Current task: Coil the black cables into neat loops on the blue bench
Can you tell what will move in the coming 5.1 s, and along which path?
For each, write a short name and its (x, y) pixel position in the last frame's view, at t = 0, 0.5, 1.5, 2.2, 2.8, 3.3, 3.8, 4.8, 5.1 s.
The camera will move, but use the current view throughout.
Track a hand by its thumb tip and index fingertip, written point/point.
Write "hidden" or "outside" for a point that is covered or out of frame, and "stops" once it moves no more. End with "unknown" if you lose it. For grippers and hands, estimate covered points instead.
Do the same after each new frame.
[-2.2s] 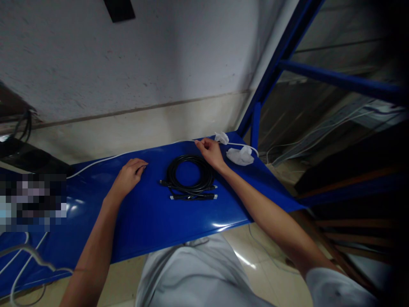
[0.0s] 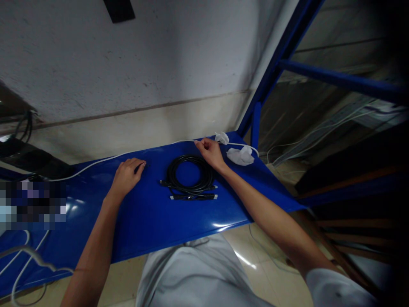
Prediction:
right hand: (195, 141)/(202, 149) (195, 141)/(202, 150) (194, 141)/(202, 150) (194, 141)/(202, 150) (194, 141)/(202, 150) (194, 141)/(202, 150) (193, 142)/(200, 151) (144, 171)/(143, 159) (147, 163)/(148, 165)

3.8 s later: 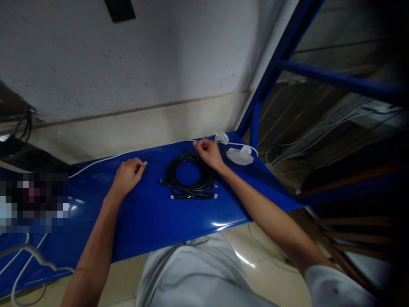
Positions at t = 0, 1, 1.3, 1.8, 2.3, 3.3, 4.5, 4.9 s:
left hand: (146, 164)/(142, 169) (148, 159)/(144, 161) (147, 164)/(144, 161) (141, 174)/(136, 165) (147, 170)/(146, 170) (150, 177)/(142, 167) (150, 168)/(147, 162) (149, 167)/(148, 165)
right hand: (193, 142)/(200, 151) (144, 170)/(143, 158) (147, 163)/(148, 165) (154, 165)/(150, 170) (145, 179)/(149, 174) (151, 170)/(146, 173) (150, 165)/(147, 167) (148, 164)/(149, 165)

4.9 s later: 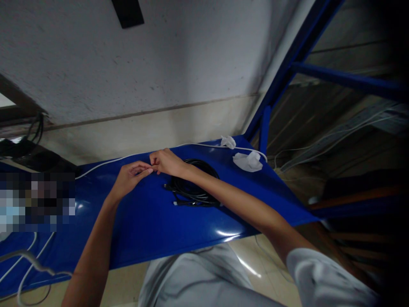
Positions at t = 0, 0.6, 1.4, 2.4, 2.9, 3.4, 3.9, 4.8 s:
coiled black cable: (194, 181) (194, 181) (194, 181) (194, 181) (196, 178) (193, 178) (194, 176) (184, 171)
black twist tie: (152, 166) (152, 166) (144, 146) (194, 155) (195, 149) (193, 153) (194, 154) (200, 147)
left hand: (153, 171)/(152, 169) (152, 170)/(150, 168) (148, 167)/(146, 162) (175, 169)/(176, 169) (193, 162)/(194, 159) (184, 159)/(184, 156) (182, 159)/(186, 153) (168, 152)/(170, 153)
right hand: (152, 168)/(153, 168) (156, 168)/(150, 171) (149, 149)/(152, 144) (194, 154)/(195, 155) (196, 151)/(196, 151) (195, 154)/(194, 154) (193, 161)/(192, 160) (201, 148)/(201, 149)

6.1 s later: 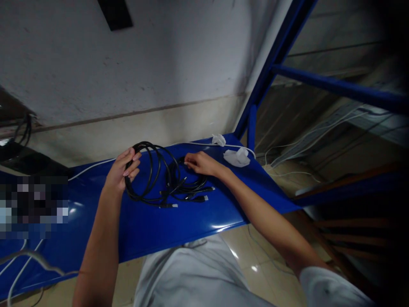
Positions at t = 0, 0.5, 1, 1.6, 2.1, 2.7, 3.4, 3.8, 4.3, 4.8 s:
coiled black cable: (151, 172) (146, 186) (154, 180) (159, 182) (162, 185) (162, 187) (162, 192) (156, 189) (159, 190) (159, 192)
bundle of black cables: (187, 177) (210, 164) (211, 166) (204, 159) (204, 164) (210, 156) (206, 158) stops
black twist tie: (185, 160) (207, 148) (186, 150) (203, 131) (173, 135) (216, 125) (165, 152) (159, 165) stops
left hand: (137, 151)/(133, 157) (143, 163)/(139, 167) (144, 159)/(143, 164) (157, 164)/(157, 157) (160, 166)/(156, 167) (159, 167)/(154, 168) (159, 171)/(161, 169) (152, 170)/(155, 166) (155, 172)/(159, 168) (162, 176)/(161, 170)
right hand: (187, 164)/(186, 165) (209, 151)/(208, 152) (182, 156)/(186, 158) (198, 137)/(202, 139) (171, 143)/(177, 144) (216, 128)/(216, 130) (165, 155)/(166, 157) (160, 170)/(161, 170) (160, 174)/(160, 169) (162, 170)/(162, 167)

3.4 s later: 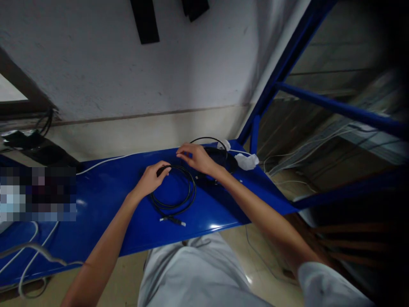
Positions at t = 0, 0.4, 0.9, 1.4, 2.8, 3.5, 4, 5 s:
black twist tie: (178, 152) (171, 163) (171, 165) (172, 166) (169, 168) stops
right hand: (179, 155)/(178, 156) (172, 168)/(172, 169) (172, 172)/(171, 168) (174, 168)/(172, 166) (170, 170)/(169, 168) stops

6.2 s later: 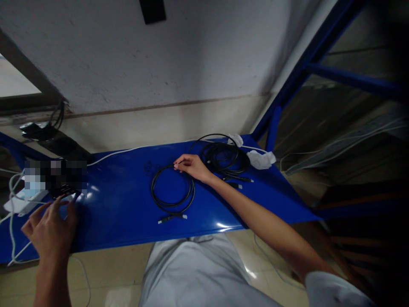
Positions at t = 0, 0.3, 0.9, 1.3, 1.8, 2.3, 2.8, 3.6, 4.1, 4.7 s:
left hand: (73, 204)/(65, 198) (76, 197)/(72, 192) (87, 198)/(83, 195) (83, 194)/(80, 190) (82, 191)/(82, 188) (91, 184)/(88, 182) (161, 164)/(161, 159) (175, 170)/(178, 165) (174, 168)/(175, 168) (173, 167)/(175, 167)

